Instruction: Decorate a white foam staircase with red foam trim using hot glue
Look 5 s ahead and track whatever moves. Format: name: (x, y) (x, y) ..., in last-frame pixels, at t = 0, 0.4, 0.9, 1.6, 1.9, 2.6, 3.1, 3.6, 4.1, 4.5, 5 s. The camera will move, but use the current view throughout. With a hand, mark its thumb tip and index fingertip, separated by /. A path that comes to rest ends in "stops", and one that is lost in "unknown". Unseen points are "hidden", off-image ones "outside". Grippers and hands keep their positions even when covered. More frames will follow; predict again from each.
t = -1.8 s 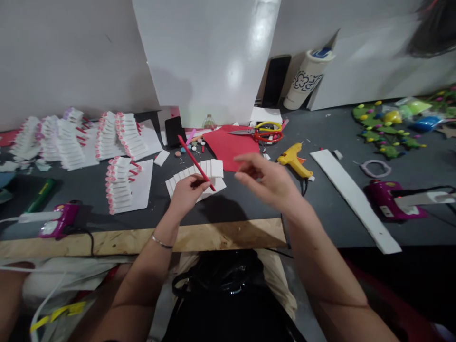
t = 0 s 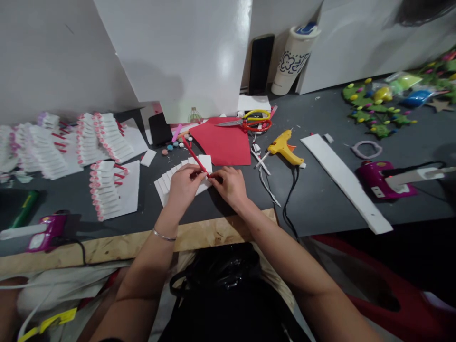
long red foam strip: (197, 159) (195, 158) (195, 157) (193, 157) (192, 157) (163, 155) (156, 156) (153, 166) (154, 166) (161, 171) (174, 172)
scissors with red and yellow handles: (246, 122) (246, 122) (246, 122) (246, 122) (246, 122) (246, 122) (246, 122) (244, 128) (232, 159) (215, 205) (214, 204)
left hand: (205, 173)/(205, 173) (204, 172)/(205, 173) (203, 173)/(205, 173) (205, 174)/(203, 177) (205, 174)/(202, 178) (176, 152)/(173, 157) (167, 149)/(165, 158) (175, 160)/(174, 163) (165, 158)/(169, 167) (170, 163)/(177, 173) (182, 165)/(189, 173)
right hand: (209, 179)/(210, 179) (209, 180)/(209, 179) (210, 180)/(210, 180) (209, 179)/(210, 181) (209, 179)/(209, 179) (259, 186)/(256, 185) (281, 142)/(277, 143) (255, 133)/(251, 127) unknown

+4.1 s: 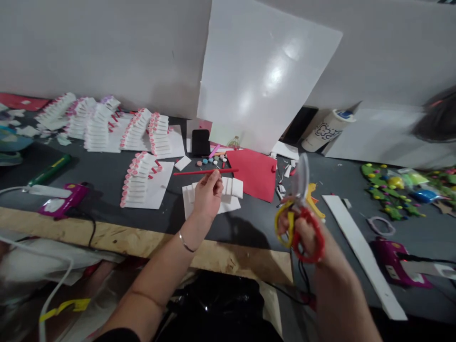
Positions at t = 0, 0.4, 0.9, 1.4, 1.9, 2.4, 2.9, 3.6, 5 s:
long red foam strip: (206, 172) (216, 180) (225, 184) (227, 186) (225, 192) (226, 193) (226, 196) (232, 198) (251, 152)
scissors with red and yellow handles: (268, 189) (253, 228) (254, 227) (254, 228) (258, 232) (259, 232) (265, 232) (269, 232) (270, 233)
left hand: (220, 169)/(216, 178) (229, 176)/(226, 186) (238, 182)/(236, 189) (239, 183)/(236, 190) (247, 188)/(242, 192) (249, 189)/(244, 192) (256, 193)/(250, 196) (260, 195)/(255, 200) (284, 171)/(280, 167)

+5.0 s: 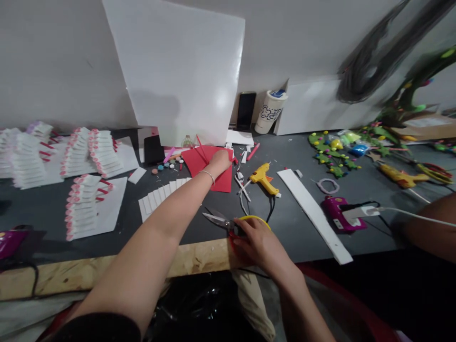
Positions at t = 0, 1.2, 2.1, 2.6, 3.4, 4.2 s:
short red foam piece: hidden (193, 219) (199, 201) (200, 201) (186, 207) (194, 213)
scissors with red and yellow handles: (231, 226) (240, 231) (240, 231) (240, 231) (232, 228) (227, 237)
left hand: (237, 163)/(230, 161) (190, 222)/(190, 219) (183, 202)/(193, 188) (183, 201)/(190, 187) (187, 209)/(189, 208) (194, 216)/(197, 215)
right hand: (240, 239)/(233, 222) (198, 224)/(199, 223) (199, 206)/(197, 206) (198, 204)/(198, 203) (229, 235)/(227, 223) (214, 252)/(222, 230)

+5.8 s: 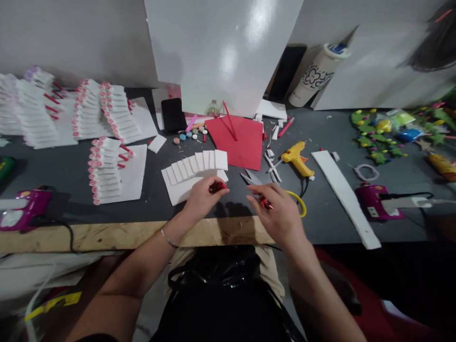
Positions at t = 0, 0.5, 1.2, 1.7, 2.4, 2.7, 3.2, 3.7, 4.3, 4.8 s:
short red foam piece: (218, 186) (223, 179) (225, 173) (226, 172) (225, 171) (225, 172) (227, 171) (227, 171) (228, 174) (233, 180)
left hand: (227, 191)/(225, 189) (220, 184)/(219, 179) (210, 170)/(218, 157) (212, 169)/(218, 157) (210, 170)/(219, 157) (211, 171)/(218, 157) (211, 170)/(218, 157) (212, 170)/(218, 156) (212, 171)/(217, 156) (235, 183)/(238, 179)
right hand: (250, 195)/(247, 188) (226, 180)/(225, 179) (224, 178)/(223, 175) (223, 175)/(224, 173) (223, 173)/(223, 170) (223, 173)/(223, 170) (224, 173)/(223, 170) (224, 172)/(223, 172) (224, 178)/(224, 178) (231, 185)/(229, 184)

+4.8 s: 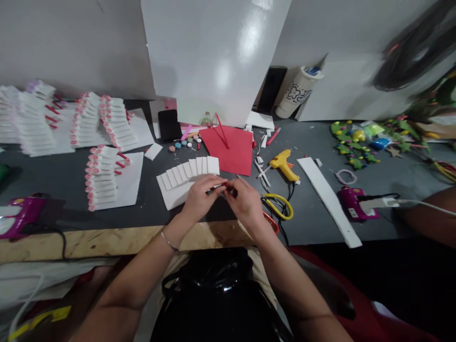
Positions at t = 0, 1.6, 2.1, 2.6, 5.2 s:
short red foam piece: (225, 185) hidden hidden (193, 191) (182, 183)
scissors with red and yellow handles: (268, 201) (251, 203) (263, 194) stops
yellow hot glue gun: (284, 164) (346, 158) (352, 234) hidden hidden
left hand: (226, 187)/(229, 184) (237, 211)/(246, 212) (264, 206)/(267, 209) (200, 192)/(199, 191) (183, 183)/(184, 183)
right hand: (224, 190)/(221, 189) (326, 161)/(314, 166) (367, 244)/(321, 241) unknown

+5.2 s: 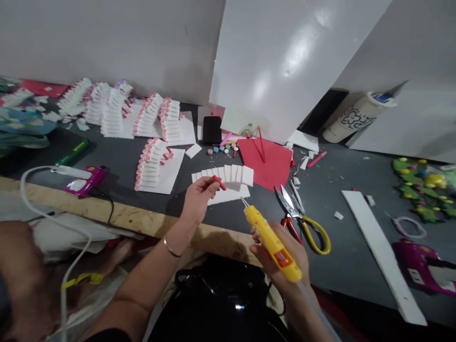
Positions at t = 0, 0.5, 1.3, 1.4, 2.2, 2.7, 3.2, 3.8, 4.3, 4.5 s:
short red foam piece: (219, 182) (227, 187) (228, 188) (229, 188) (230, 188) (230, 189) (231, 188) (229, 182) (242, 189) (249, 190)
yellow hot glue gun: hidden (259, 238) (260, 239) (261, 238) (261, 239) (261, 239) (271, 241) (349, 213) (330, 203) (335, 198)
left hand: (221, 183)/(220, 183) (228, 186)/(227, 191) (229, 187)/(229, 190) (230, 187)/(230, 191) (231, 188)/(231, 192) (233, 187)/(232, 192) (233, 185)/(231, 190) (232, 183)/(234, 182) (247, 190)/(247, 188) (251, 191)/(250, 189)

